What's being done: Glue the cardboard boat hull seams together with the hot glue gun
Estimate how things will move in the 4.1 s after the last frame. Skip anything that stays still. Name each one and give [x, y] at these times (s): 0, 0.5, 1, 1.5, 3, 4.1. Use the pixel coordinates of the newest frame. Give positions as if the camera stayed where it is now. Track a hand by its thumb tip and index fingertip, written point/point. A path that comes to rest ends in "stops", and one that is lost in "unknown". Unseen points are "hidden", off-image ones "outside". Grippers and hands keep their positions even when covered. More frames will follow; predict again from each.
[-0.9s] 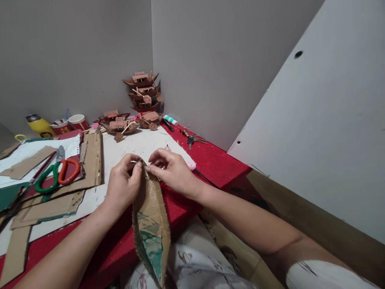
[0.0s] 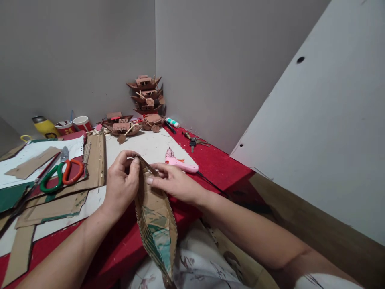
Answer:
left hand: [140, 159]/[139, 158] [139, 162]/[141, 161] [139, 163]/[141, 162] [113, 145]/[112, 140] [150, 168]/[154, 166] [152, 165]/[155, 163]
right hand: [145, 181]/[143, 171] [143, 184]/[144, 188] [140, 185]/[140, 190] [145, 191]/[145, 194] [158, 168]/[152, 170] [156, 170]/[147, 163]

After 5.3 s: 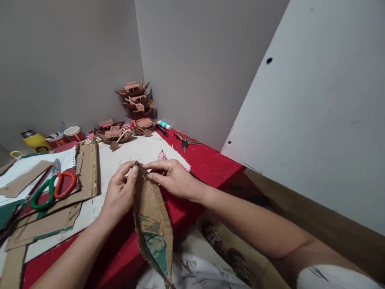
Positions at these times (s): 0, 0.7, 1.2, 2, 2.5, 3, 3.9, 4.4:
brown and green cardboard boat hull: [153, 223] [153, 224] [153, 230] [155, 238] [140, 228] [121, 157] [97, 128] [84, 139]
left hand: [139, 168]/[143, 165] [142, 170]/[142, 175] [145, 172]/[146, 177] [154, 180]/[154, 187] [118, 156]/[130, 164] [118, 166]/[114, 172] [93, 155]/[65, 134] [88, 158]/[75, 132]
right hand: [149, 175]/[138, 171] [149, 177]/[150, 179] [149, 176]/[148, 174] [154, 175]/[149, 179] [158, 165]/[155, 162] [159, 150]/[161, 149] [134, 158]/[137, 155] [128, 177]/[129, 175]

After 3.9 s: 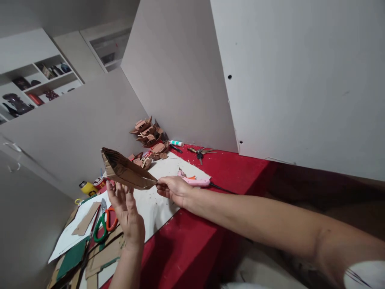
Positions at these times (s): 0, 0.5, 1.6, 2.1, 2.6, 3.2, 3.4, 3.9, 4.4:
brown and green cardboard boat hull: [125, 171] [119, 181] [129, 185] [152, 201] [180, 219] [191, 227] [192, 228] [192, 233] [192, 238]
left hand: [126, 191]/[109, 181] [124, 194]/[114, 179] [122, 183]/[127, 176] unknown
right hand: [156, 185]/[158, 182] [156, 202]/[155, 200] [164, 187]/[163, 190] [165, 177]/[162, 190] [169, 179]/[174, 184] [170, 195]/[169, 197] [171, 196]/[170, 197] [169, 197]/[168, 199] [170, 199]/[171, 202]

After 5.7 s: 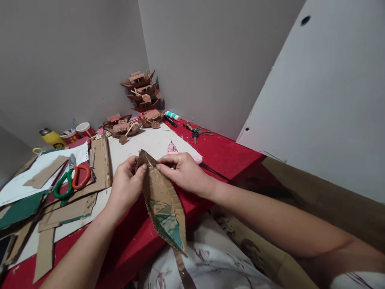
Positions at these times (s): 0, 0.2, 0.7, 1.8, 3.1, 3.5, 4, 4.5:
brown and green cardboard boat hull: [164, 202] [163, 204] [162, 206] [161, 208] [158, 214] [156, 216] [164, 214] [162, 218]
left hand: [149, 165]/[151, 165] [150, 166]/[151, 163] [148, 166]/[149, 165] [148, 169]/[150, 173] [147, 169]/[150, 168] [148, 169]/[150, 168] [150, 163]/[150, 165] [137, 163]/[136, 158]
right hand: [159, 166]/[153, 170] [157, 167]/[153, 174] [155, 169]/[152, 176] [157, 169]/[150, 171] [148, 176]/[147, 172] [152, 166]/[148, 154] [157, 164]/[155, 168] [160, 166]/[156, 170]

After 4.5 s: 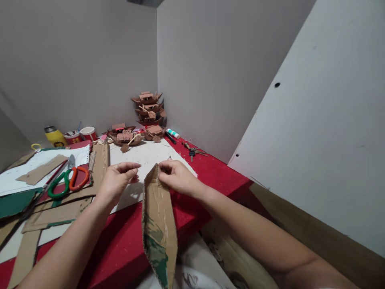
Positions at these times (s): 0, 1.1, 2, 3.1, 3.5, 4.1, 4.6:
brown and green cardboard boat hull: [159, 226] [148, 217] stops
left hand: [141, 170]/[140, 166] [131, 158]/[135, 158] [102, 159]/[103, 155] [140, 164]/[137, 171] [133, 156]/[125, 168] [131, 158]/[129, 159] [131, 153]/[137, 162]
right hand: [161, 176]/[157, 179] [137, 166]/[138, 169] [134, 181]/[137, 182] [135, 171]/[140, 166] [131, 158]/[141, 156] [129, 160]/[132, 159] [132, 161]/[134, 163]

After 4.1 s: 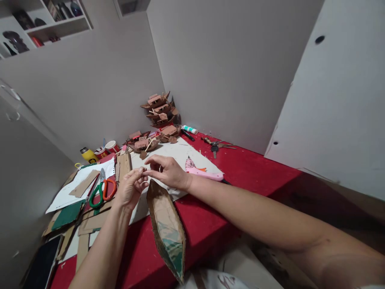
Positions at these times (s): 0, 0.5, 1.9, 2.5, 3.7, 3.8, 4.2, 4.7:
left hand: [146, 169]/[144, 169] [144, 165]/[152, 172] [127, 166]/[126, 169] [133, 163]/[133, 171] [121, 167]/[120, 170] [123, 168]/[122, 171] [126, 163]/[125, 179] [140, 169]/[136, 173]
right hand: [144, 172]/[146, 169] [147, 171]/[150, 173] [158, 153]/[163, 160] [152, 158]/[157, 160] [148, 170]/[150, 173] [148, 168]/[151, 171] [147, 171]/[155, 176] [150, 166]/[156, 171]

